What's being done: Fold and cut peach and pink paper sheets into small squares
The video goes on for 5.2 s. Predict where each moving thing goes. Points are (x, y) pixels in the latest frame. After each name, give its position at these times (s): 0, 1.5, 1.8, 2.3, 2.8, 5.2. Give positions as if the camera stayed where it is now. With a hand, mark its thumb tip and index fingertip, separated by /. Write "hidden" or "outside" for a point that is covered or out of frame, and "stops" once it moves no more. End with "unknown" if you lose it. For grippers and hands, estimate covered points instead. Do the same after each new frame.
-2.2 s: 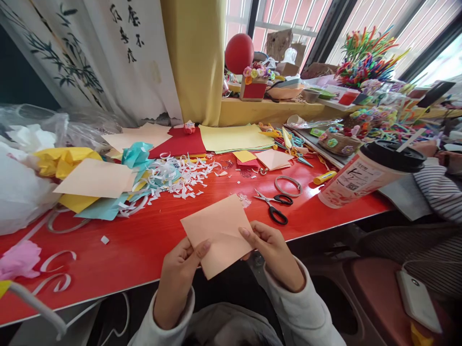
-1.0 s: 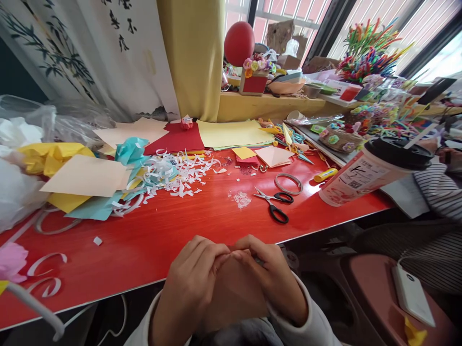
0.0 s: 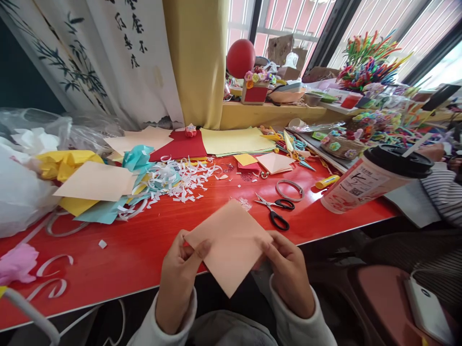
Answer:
peach paper sheet: (230, 246) (204, 229) (213, 245) (217, 236) (198, 220) hidden
black-handled scissors: (275, 210) (275, 210) (275, 210) (275, 210) (270, 209) (233, 253)
left hand: (212, 240)/(203, 243) (191, 250)/(185, 241) (167, 255)/(168, 237) (198, 264)/(186, 241) (165, 238)/(162, 224) unknown
right hand: (257, 245)/(251, 243) (253, 239)/(245, 243) (264, 241)/(262, 254) (266, 234)/(259, 242) (272, 214)/(265, 207) (224, 269)/(216, 250)

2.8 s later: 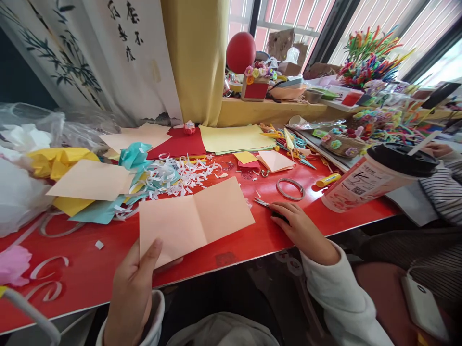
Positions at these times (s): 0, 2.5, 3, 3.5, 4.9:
peach paper sheet: (197, 220) hidden hidden (206, 198) (214, 202)
black-handled scissors: (271, 208) (233, 257) (231, 257) (231, 257) (223, 255)
right hand: (273, 213)/(266, 205) (226, 272)/(217, 251) (223, 274)/(214, 252) (221, 271)/(217, 254) (220, 264)/(213, 254)

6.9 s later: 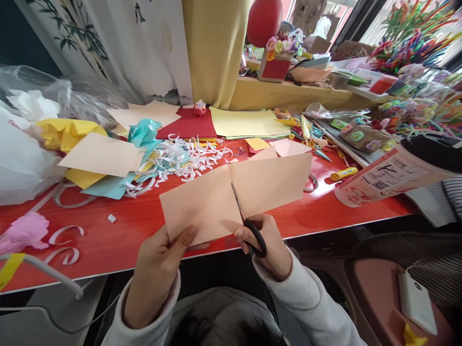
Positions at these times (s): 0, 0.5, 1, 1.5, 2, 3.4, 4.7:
peach paper sheet: (231, 197) (230, 200) (226, 201) (225, 203) (217, 206) (216, 227) (218, 217)
black-handled scissors: (247, 226) (245, 225) (242, 225) (240, 225) (239, 227) (260, 234) hidden
left hand: (195, 229)/(194, 216) (193, 232)/(190, 219) (190, 234)/(189, 219) (189, 235)/(189, 222) (177, 224)/(154, 182) (210, 207)/(221, 189) (206, 201)/(218, 179)
right hand: (227, 233)/(242, 241) (225, 232)/(238, 238) (220, 230)/(231, 237) (220, 229)/(227, 235) (220, 235)/(234, 241) (253, 253)/(254, 260) unknown

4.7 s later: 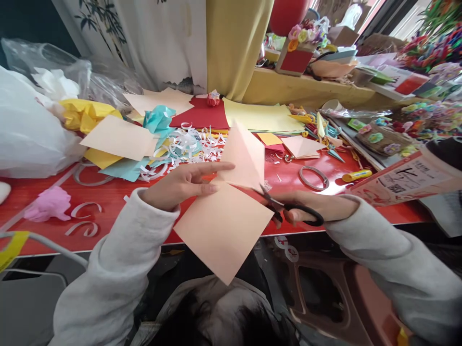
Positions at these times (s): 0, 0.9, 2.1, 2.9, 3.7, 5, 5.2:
peach paper sheet: (231, 204) (233, 215) (231, 203) (230, 204) (227, 206) (231, 211) (232, 212)
black-handled scissors: hidden (292, 231) (282, 218) hidden (259, 209) (254, 208) (255, 209)
left hand: (221, 188)/(232, 168) (224, 192)/(236, 174) (224, 201)/(239, 181) (224, 200)/(238, 179) (226, 203)/(240, 182) (226, 208)/(241, 180) (225, 209)/(240, 180)

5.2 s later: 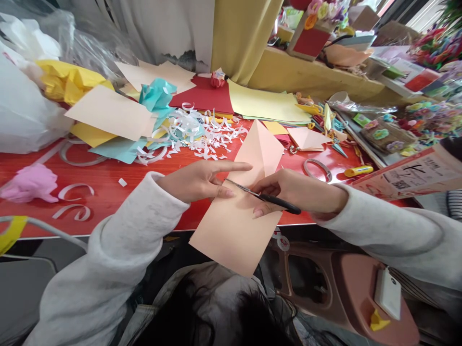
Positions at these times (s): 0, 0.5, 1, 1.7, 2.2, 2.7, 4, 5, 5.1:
peach paper sheet: (240, 200) (231, 219) (227, 204) (247, 241) (244, 214) (249, 213) (247, 217) (250, 225) (249, 225)
black-handled scissors: (265, 198) (282, 196) (318, 202) (295, 225) (328, 219) (319, 262) (299, 257) (289, 252) (287, 251)
small folded peach paper square: hidden (249, 146) (253, 162) stops
left hand: (234, 196)/(249, 167) (229, 186)/(241, 155) (220, 174)/(215, 172) (234, 186)/(249, 187) (244, 230)/(242, 190) (242, 221)/(247, 188) (235, 223)/(256, 195) (238, 230)/(256, 201) (237, 230)/(257, 201)
right hand: (250, 216)/(251, 209) (272, 218)/(268, 203) (300, 211)/(295, 190) (273, 223)/(278, 213) (318, 226)/(294, 200) (325, 297)/(275, 252) (285, 277)/(283, 265) (276, 271)/(260, 239) (276, 270)/(259, 227)

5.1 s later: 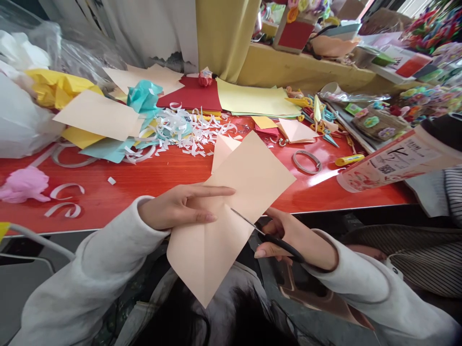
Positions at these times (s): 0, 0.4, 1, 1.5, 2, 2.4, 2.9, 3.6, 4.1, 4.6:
peach paper sheet: (227, 213) (228, 216) (227, 217) (228, 218) (229, 222) (226, 229) (222, 232) (219, 235) (221, 237) (217, 238)
black-handled scissors: (268, 237) (265, 238) (262, 237) (260, 236) (260, 237) (263, 239) (259, 237) (251, 235) (249, 235) (259, 235)
left hand: (216, 218)/(234, 191) (217, 221)/(238, 195) (215, 222)/(235, 195) (215, 223)/(238, 198) (216, 225)/(238, 200) (213, 214)/(228, 193) (213, 217)/(232, 194) (216, 223)/(235, 199) (219, 227)/(236, 204) (213, 219)/(225, 190)
right hand: (254, 255)/(244, 218) (253, 257)/(246, 217) (251, 258)/(238, 217) (247, 255)/(232, 223) (244, 258)/(229, 221) (248, 260)/(234, 235) (241, 255)/(229, 229) (238, 254)/(228, 229) (234, 253)/(222, 226) (252, 255)/(247, 230)

